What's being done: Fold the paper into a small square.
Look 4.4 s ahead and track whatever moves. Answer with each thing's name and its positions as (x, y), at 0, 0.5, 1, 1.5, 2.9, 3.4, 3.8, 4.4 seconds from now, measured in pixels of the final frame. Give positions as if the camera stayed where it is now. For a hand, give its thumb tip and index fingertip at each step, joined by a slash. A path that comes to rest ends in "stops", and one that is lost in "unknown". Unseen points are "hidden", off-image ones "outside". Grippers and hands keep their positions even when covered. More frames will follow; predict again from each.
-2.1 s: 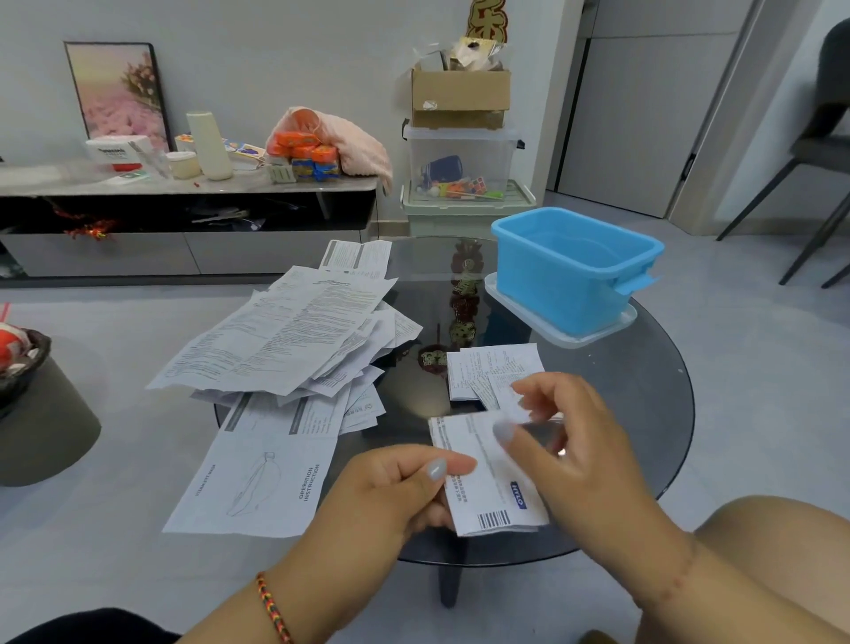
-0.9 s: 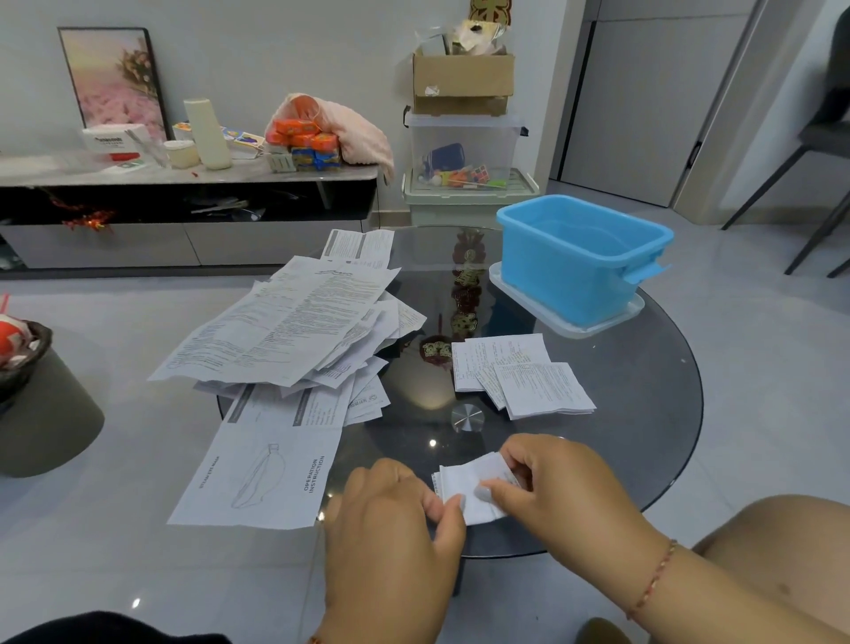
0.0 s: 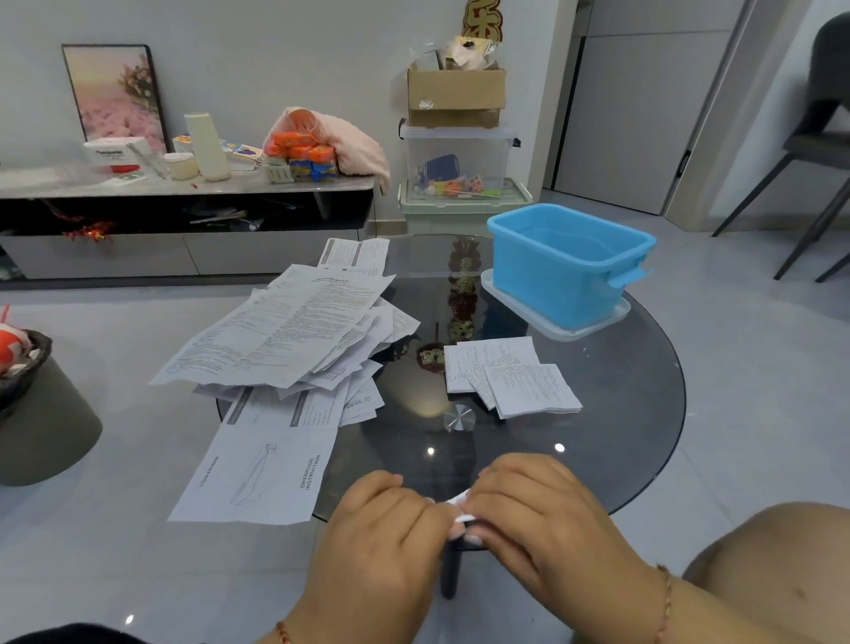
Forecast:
white leaflet with barcode: (461, 509) (464, 480) (470, 460) (481, 463) (504, 386) (502, 382) hidden hidden
stack of folded white papers: (510, 377) (510, 377) (510, 377) (510, 377) (510, 377) (504, 366) (482, 345) (488, 362)
left hand: (441, 502)/(446, 512) (428, 455)/(441, 471) (437, 414)/(434, 439) (444, 411)/(439, 445) (486, 374)/(467, 389) (499, 383)/(445, 321) (489, 365)/(473, 322) (494, 388)/(468, 326)
right hand: (466, 512)/(461, 507) (466, 460)/(470, 471) (479, 423)/(516, 451) (486, 426)/(524, 460) (524, 404)/(487, 313) (504, 401)/(500, 360) (496, 362)/(477, 336) (501, 375)/(488, 310)

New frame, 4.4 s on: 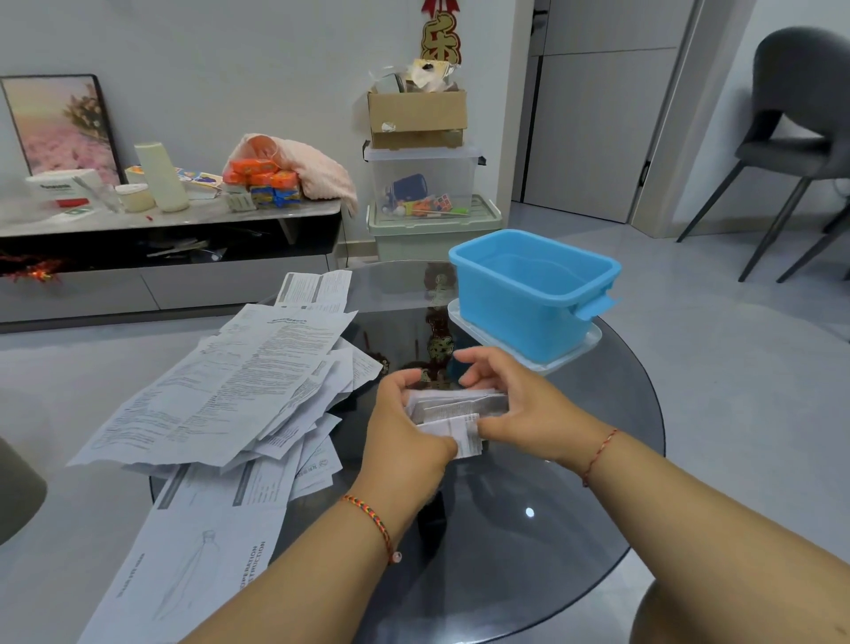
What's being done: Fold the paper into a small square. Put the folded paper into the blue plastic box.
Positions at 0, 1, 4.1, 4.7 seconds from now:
stack of folded white papers: (452, 416) (442, 429) (503, 308) hidden
left hand: (461, 441)/(430, 373) (457, 435)/(442, 424) (472, 246)/(471, 271) (381, 333)/(380, 345)
right hand: (468, 426)/(451, 354) (455, 416)/(451, 414) (498, 275)/(512, 289) (441, 270)/(443, 285)

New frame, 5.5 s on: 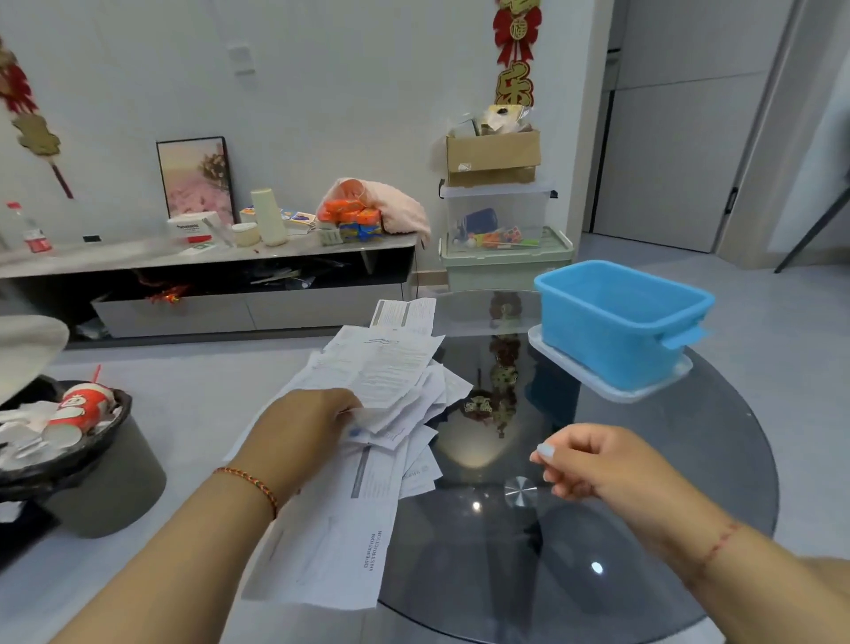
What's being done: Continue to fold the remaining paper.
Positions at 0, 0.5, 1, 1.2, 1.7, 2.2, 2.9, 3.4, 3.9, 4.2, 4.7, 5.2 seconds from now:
large printed instruction sheet: (348, 388) (501, 480) (552, 461) (546, 462) (525, 466) (525, 485) (571, 560) (545, 494) (534, 507) (528, 496) stops
left hand: (346, 399)/(360, 410) (584, 486)/(564, 438) (511, 559)/(523, 500) (490, 516)/(497, 513) (478, 511)/(433, 447) (618, 615)/(560, 552) (481, 617)/(504, 574) (509, 535)/(502, 535) (503, 534)/(493, 511) (576, 598)/(551, 542) (595, 602)/(559, 569) (571, 600)/(534, 569)
right hand: (537, 449)/(533, 464) (579, 494)/(566, 487) (659, 494)/(651, 492) (658, 482)/(669, 507) (627, 473)/(643, 448) (616, 511)/(628, 516) (703, 495)/(601, 529) (610, 493)/(610, 484) (588, 486)/(592, 481) (588, 487)/(587, 476) (554, 517)/(554, 522) (540, 543)/(560, 515)

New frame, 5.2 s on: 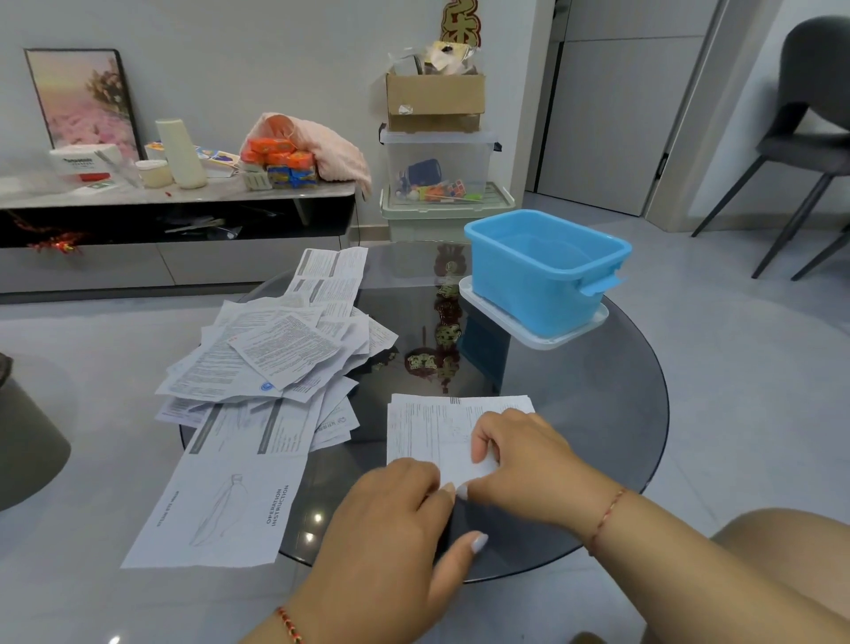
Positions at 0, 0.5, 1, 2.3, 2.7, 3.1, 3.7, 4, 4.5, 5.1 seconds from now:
large printed instruction sheet: (452, 441) (456, 445) (469, 444) (449, 481) (444, 487) (445, 486) (438, 481) (444, 480) (449, 483) (458, 539)
left hand: (475, 534)/(444, 509) (439, 517)/(408, 519) (411, 506)/(385, 498) (424, 520)/(396, 562) (424, 527)/(396, 556) (392, 546)/(429, 524) (390, 586)/(425, 552) (400, 589)/(423, 553) (404, 589)/(425, 556) (441, 583)/(441, 547)
right hand: (452, 484)/(472, 456) (511, 481)/(507, 446) (522, 426)/(535, 402) (475, 467)/(505, 477) (469, 461)/(496, 468) (467, 462)/(498, 453) (430, 513)/(475, 390) (464, 516)/(481, 398) (543, 490)/(504, 397) (481, 614)/(449, 523)

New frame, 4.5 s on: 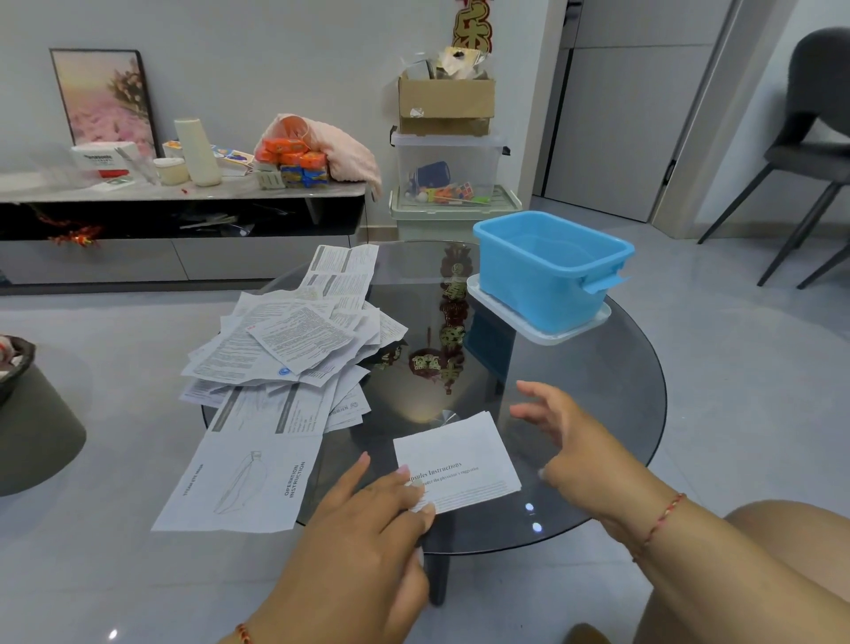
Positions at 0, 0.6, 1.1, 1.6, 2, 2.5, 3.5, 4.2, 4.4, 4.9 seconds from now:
large printed instruction sheet: (456, 463) (463, 515) (453, 485) (449, 486) (454, 487) (457, 485) (450, 454) (509, 370) (497, 379) (486, 362)
small printed paper slip: (300, 339) (300, 339) (300, 339) (300, 339) (300, 339) (300, 339) (300, 339) (300, 339) (300, 339) (319, 332)
left hand: (412, 559)/(432, 530) (446, 554)/(447, 521) (433, 513)/(417, 543) (431, 514)/(407, 540) (423, 502)/(427, 497) (433, 499)/(435, 491) (426, 416)/(430, 435) (493, 321)/(491, 330) (464, 364)/(461, 354) (341, 346)/(316, 325)
right hand: (544, 475)/(509, 387) (484, 582)/(455, 501) (468, 481)/(486, 489) (459, 477)/(479, 450) (464, 479)/(481, 440) (435, 501)/(454, 415) (439, 446)/(458, 450) (519, 354)/(526, 364) (509, 342)/(505, 349) (503, 325)/(512, 314)

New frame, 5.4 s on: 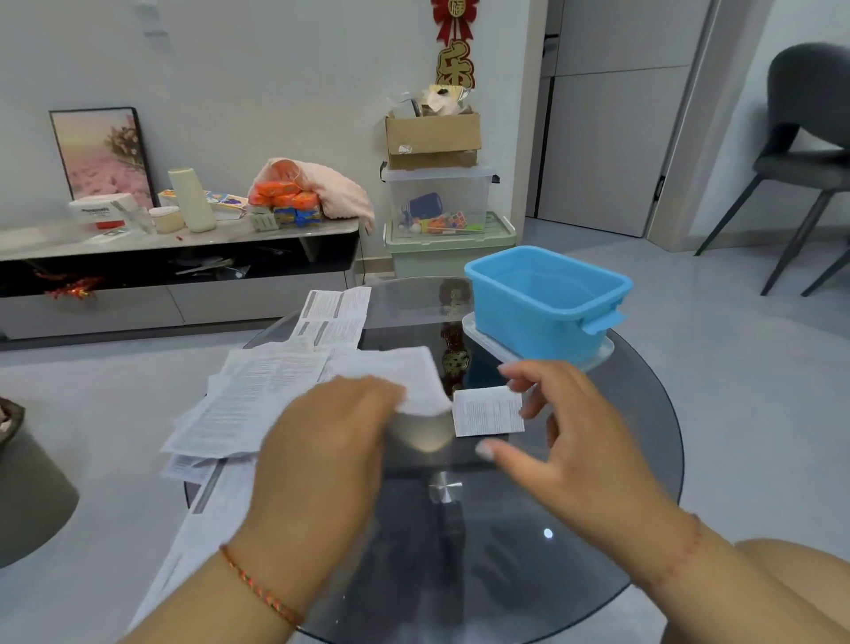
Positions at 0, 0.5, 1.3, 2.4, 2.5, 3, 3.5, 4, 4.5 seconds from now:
small printed paper slip: (392, 378) (462, 526) (455, 523) (465, 564) (463, 565) (459, 559) (453, 555) (458, 559) (455, 546)
left hand: (366, 417)/(390, 388) (434, 560)/(431, 526) (423, 568)/(443, 560) outside/(458, 589) (475, 634)/(453, 597) (437, 580)/(424, 589) (452, 558)/(432, 501) (470, 575)/(432, 551) (438, 539)/(433, 562)
right hand: (476, 447)/(491, 375) (504, 539)/(535, 555) (482, 524)/(483, 515) (461, 547)/(480, 552) (461, 553)/(470, 552) (463, 560)/(480, 563) (452, 551)/(457, 509) (448, 578)/(429, 509) (460, 542)/(470, 548)

